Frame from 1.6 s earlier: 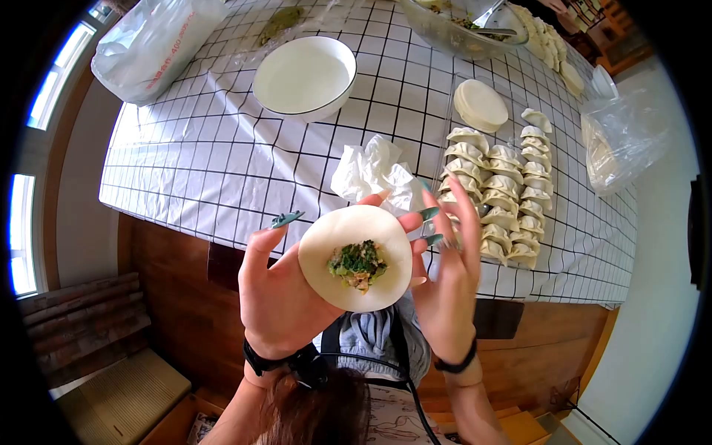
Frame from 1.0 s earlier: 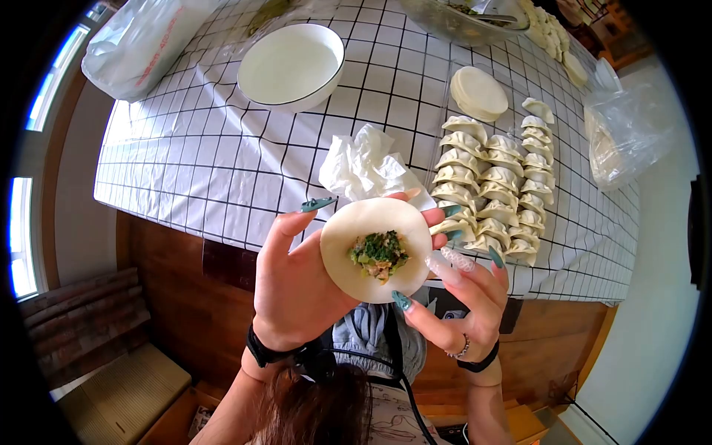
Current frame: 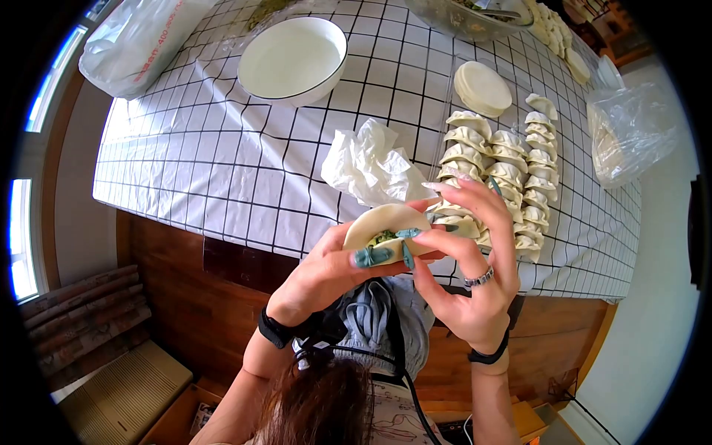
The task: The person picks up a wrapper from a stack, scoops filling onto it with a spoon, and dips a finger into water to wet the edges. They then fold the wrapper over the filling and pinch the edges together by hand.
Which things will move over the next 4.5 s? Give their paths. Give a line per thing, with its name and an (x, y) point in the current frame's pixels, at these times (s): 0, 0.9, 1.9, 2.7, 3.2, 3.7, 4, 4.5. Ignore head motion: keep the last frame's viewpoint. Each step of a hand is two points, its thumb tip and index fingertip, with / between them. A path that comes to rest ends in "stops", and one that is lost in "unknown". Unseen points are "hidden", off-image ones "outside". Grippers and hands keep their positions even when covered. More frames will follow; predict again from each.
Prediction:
dumpling wrapper with filling: (387, 234) (392, 263) (386, 264) (407, 272) (413, 272) (428, 274) (428, 268) (430, 264)
left hand: (374, 258)/(418, 208) (385, 286)/(424, 254) (391, 293)/(417, 209) (394, 286)/(422, 230) (382, 286)/(411, 230) (373, 285)/(398, 261) (371, 272)/(400, 249) (376, 262)/(403, 248)
right hand: (423, 252)/(429, 234) (406, 269)/(396, 232) (407, 261)/(409, 258) (422, 307)/(447, 200) (427, 293)/(431, 233) (434, 279)/(439, 241) (434, 275)/(441, 238) (438, 273)/(441, 238)

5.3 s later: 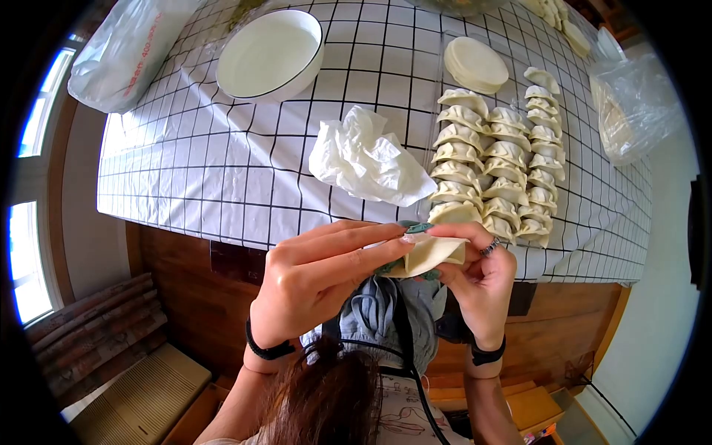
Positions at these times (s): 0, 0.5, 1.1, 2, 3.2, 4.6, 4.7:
left hand: (374, 259)/(401, 235) (412, 283)/(401, 210) (351, 251)/(372, 222) (377, 253)/(393, 233) (403, 284)/(426, 247) (403, 307)/(422, 244) (399, 307)/(408, 218)
right hand: (426, 267)/(429, 230) (427, 259)/(431, 221) (428, 260)/(429, 222) (425, 263)/(427, 225) (430, 272)/(423, 237) (416, 277)/(418, 238) (422, 276)/(424, 238)

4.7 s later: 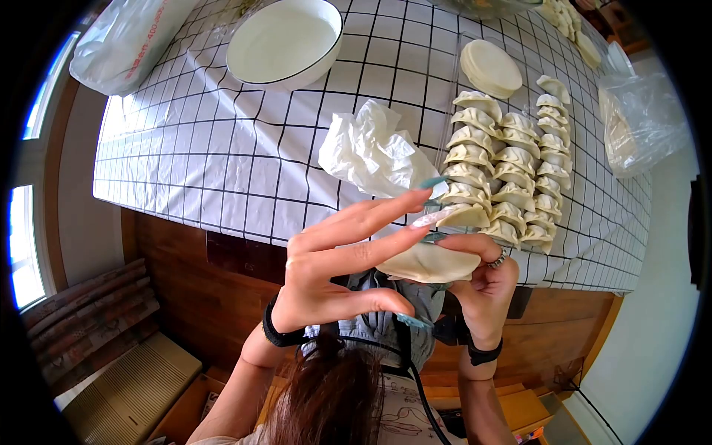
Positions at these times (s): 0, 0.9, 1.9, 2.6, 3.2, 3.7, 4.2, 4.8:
dumpling wrapper with filling: (429, 263) (429, 269) (424, 265) (433, 281) (441, 269) (434, 257) (434, 290) (425, 282)
left hand: (415, 310)/(430, 220) (368, 270)/(393, 247) (410, 285)/(395, 213) (418, 286)/(425, 259) (419, 305)/(401, 206) (420, 284)/(397, 203) (426, 290)/(428, 242) (430, 306)/(431, 234)
right hand: (434, 278)/(439, 240) (437, 277)/(439, 244) (434, 277)/(434, 239) (435, 287)/(433, 248) (446, 279)/(454, 243) (439, 271)/(450, 237) (432, 291)/(437, 256) (433, 288)/(434, 251)

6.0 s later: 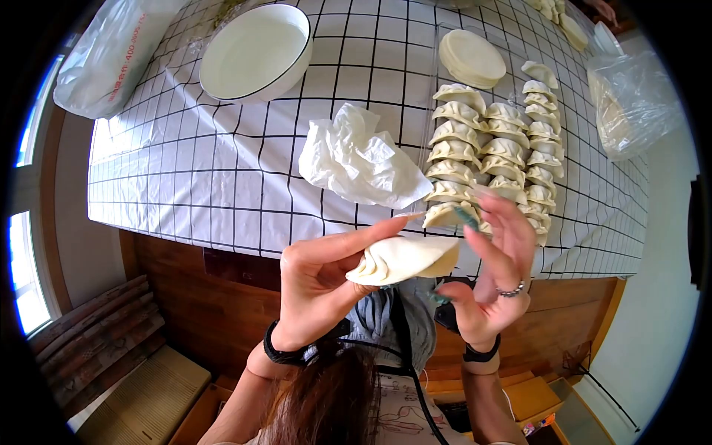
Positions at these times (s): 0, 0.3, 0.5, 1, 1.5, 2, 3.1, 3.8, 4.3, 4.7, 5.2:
dumpling wrapper with filling: (403, 260) (401, 265) (398, 270) (398, 279) (392, 284) (388, 291) (395, 289) (393, 292) (385, 303) (388, 295) (392, 288)
left hand: (389, 270)/(394, 213) (384, 272)/(395, 217) (377, 275)/(400, 222) (371, 280)/(400, 229) (357, 282)/(397, 236) (360, 292)/(398, 247) (376, 292)/(396, 242) (371, 294)/(396, 246) (368, 301)/(396, 259) (368, 299)/(397, 256) (369, 293)/(394, 243)
right hand: (428, 286)/(459, 230) (413, 306)/(436, 242) (418, 315)/(433, 248) (442, 303)/(451, 254) (435, 284)/(430, 257) (436, 288)/(433, 269) (422, 322)/(438, 278) (444, 305)/(451, 283) (439, 298)/(436, 291) (428, 338)/(424, 303) (415, 317)/(439, 269)

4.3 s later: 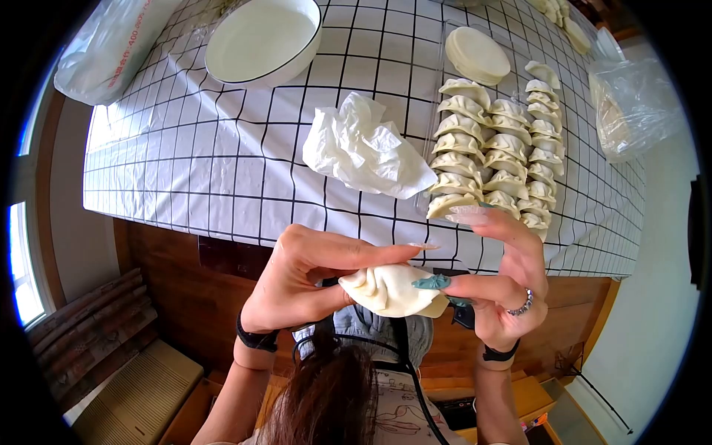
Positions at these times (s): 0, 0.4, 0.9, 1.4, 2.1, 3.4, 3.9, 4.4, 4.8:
dumpling wrapper with filling: (394, 290) (398, 283) (402, 275) (403, 279) (402, 279) (413, 261) (415, 274) (417, 279) (416, 283)
left hand: (375, 289)/(405, 246) (375, 287)/(406, 243) (376, 281)/(404, 230) (382, 280)/(412, 231) (387, 286)/(417, 235) (383, 306)/(404, 215) (389, 314)/(410, 227) (390, 321)/(412, 233) (392, 319)/(416, 238)
right hand: (447, 286)/(447, 277) (439, 325)/(434, 290) (424, 305)/(452, 254) (414, 307)/(426, 271) (404, 295)/(420, 280) (440, 297)/(477, 245) (420, 301)/(453, 266) (421, 295)/(450, 273) (421, 292)/(439, 279)

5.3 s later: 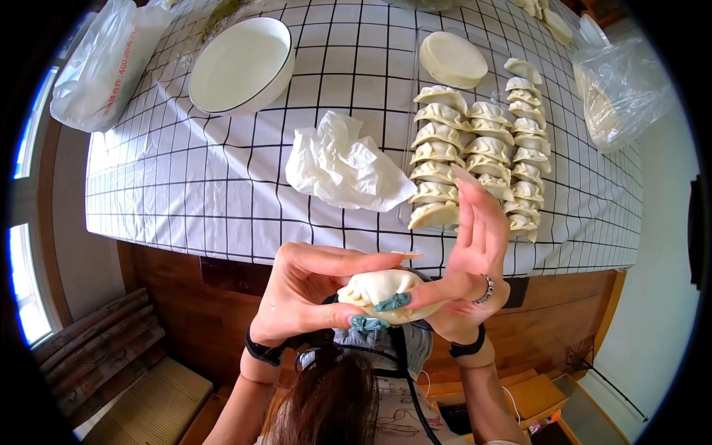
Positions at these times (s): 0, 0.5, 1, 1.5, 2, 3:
dumpling wrapper with filling: (388, 296) (391, 288) (393, 280) (392, 295) (394, 294) (398, 258)
left hand: (359, 332)/(389, 254) (372, 327)/(390, 246) (370, 298)/(385, 239) (374, 320)/(397, 254) (391, 327)/(405, 253) (382, 268)/(398, 236)
right hand: (388, 301)/(405, 296) (394, 292)/(409, 292) (417, 304)/(426, 275) (402, 297)/(413, 296) (407, 289)/(415, 307) (497, 260)/(393, 208)

